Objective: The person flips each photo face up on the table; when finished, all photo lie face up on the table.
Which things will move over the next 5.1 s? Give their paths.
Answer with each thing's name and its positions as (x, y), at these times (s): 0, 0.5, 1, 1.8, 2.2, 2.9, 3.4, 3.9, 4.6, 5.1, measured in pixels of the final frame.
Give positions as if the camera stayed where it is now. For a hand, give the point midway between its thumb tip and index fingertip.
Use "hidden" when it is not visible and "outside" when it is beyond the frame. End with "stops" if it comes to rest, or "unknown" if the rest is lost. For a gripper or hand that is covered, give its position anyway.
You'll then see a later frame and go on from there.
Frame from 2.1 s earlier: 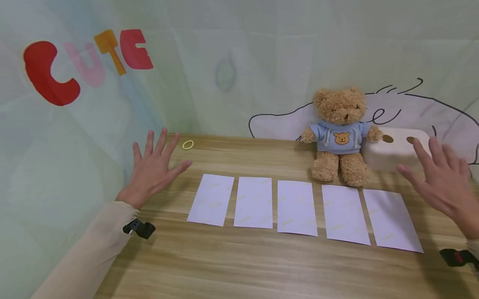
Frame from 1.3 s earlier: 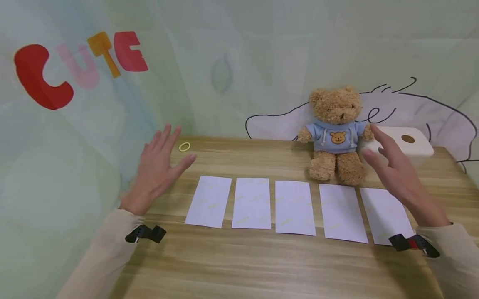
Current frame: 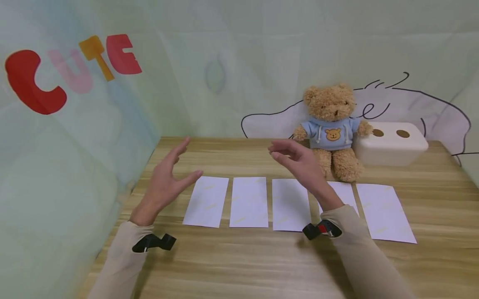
pink sunset silhouette photo: (207, 202) (207, 202) (207, 202) (207, 202) (207, 202) (207, 202) (207, 202) (205, 200) (210, 193) (210, 188)
left hand: (188, 156) (191, 168) (193, 186) (194, 206) (198, 211) (199, 209) (200, 209) (199, 209) (200, 208) (197, 201)
right hand: (263, 150) (235, 157) (217, 170) (213, 186) (213, 187) (213, 187) (213, 187) (213, 187) (213, 185) (219, 189)

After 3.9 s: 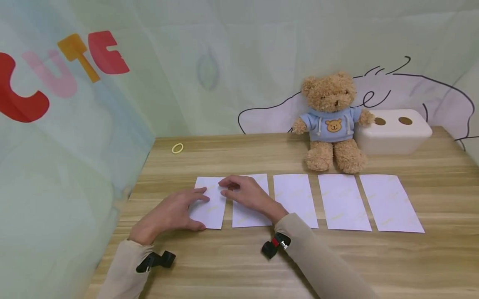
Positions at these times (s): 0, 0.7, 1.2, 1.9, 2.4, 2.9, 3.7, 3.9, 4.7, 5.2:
pink sunset silhouette photo: (205, 203) (209, 195) (209, 189) (209, 198) (205, 197) (202, 196) (202, 192) (201, 190) (200, 189) (202, 182)
left hand: (199, 212) (200, 211) (196, 204) (200, 203) (199, 191) (198, 187) (195, 179) (194, 179) (186, 178) (180, 177)
right hand: (213, 188) (212, 186) (219, 189) (214, 192) (208, 184) (203, 185) (194, 190) (193, 191) (194, 190) (207, 181)

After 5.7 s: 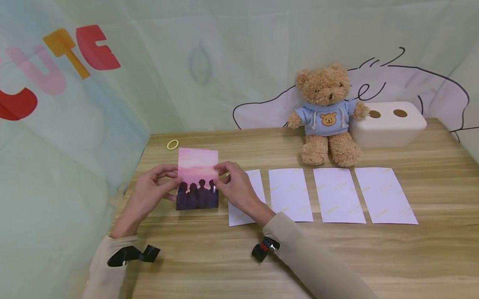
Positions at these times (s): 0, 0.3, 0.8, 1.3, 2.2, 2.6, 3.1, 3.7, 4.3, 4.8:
pink sunset silhouette photo: (198, 179) (197, 180) (196, 184) (197, 189) (196, 195) stops
left hand: (174, 173) (172, 172) (172, 176) (174, 180) (177, 187) (177, 190) (178, 191) (178, 192) (177, 189) (191, 184)
right hand: (206, 174) (206, 176) (205, 179) (205, 183) (204, 189) (205, 190) (204, 191) (204, 192) (205, 192) (213, 185)

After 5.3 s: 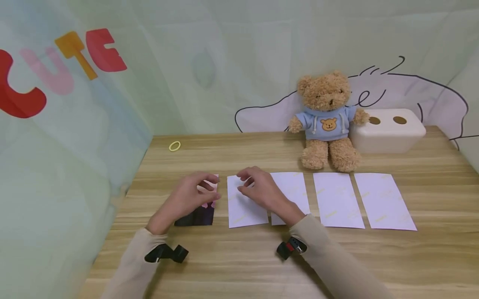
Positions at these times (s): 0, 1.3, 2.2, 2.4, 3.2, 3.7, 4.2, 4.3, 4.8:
left hand: (211, 188) (236, 206) (238, 211) (237, 210) (236, 205) (235, 207) (237, 206) (236, 204) (232, 192)
right hand: (229, 182) (246, 184) (245, 184) (246, 183) (250, 182) (250, 186) (249, 182) (248, 181) (242, 177)

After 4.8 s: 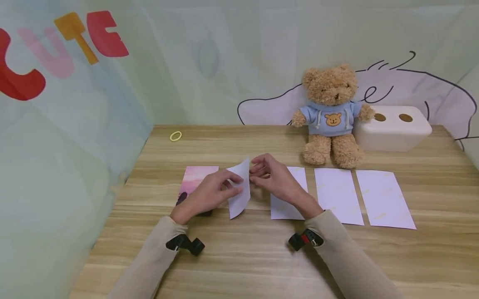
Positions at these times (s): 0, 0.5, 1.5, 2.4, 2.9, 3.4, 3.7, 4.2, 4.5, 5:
photo of people in suits by a building: (239, 189) (234, 190) (234, 181) (235, 176) (236, 173) (237, 172) (237, 173) (238, 176) (239, 181) (240, 185)
left hand: (233, 185) (229, 174) (223, 169) (215, 167) (213, 164) (213, 163) (212, 163) (214, 169) (216, 174) (217, 179)
right hand: (243, 170) (233, 175) (228, 175) (236, 172) (241, 172) (242, 171) (244, 170) (246, 171) (246, 174) (247, 178)

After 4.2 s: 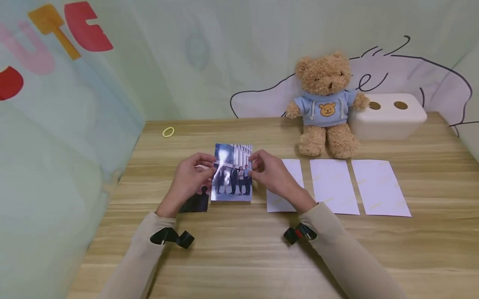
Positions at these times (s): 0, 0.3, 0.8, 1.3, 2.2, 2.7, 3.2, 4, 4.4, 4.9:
photo of people in suits by a building: (232, 172) (234, 176) (235, 181) (237, 184) (237, 185) stops
left hand: (207, 165) (210, 170) (212, 175) (213, 178) (214, 177) (214, 173) (226, 174) (256, 179) (267, 183) (274, 190)
right hand: (240, 166) (241, 169) (241, 173) (242, 175) (242, 177) (243, 174) (250, 171) (275, 168) (283, 167) (286, 170)

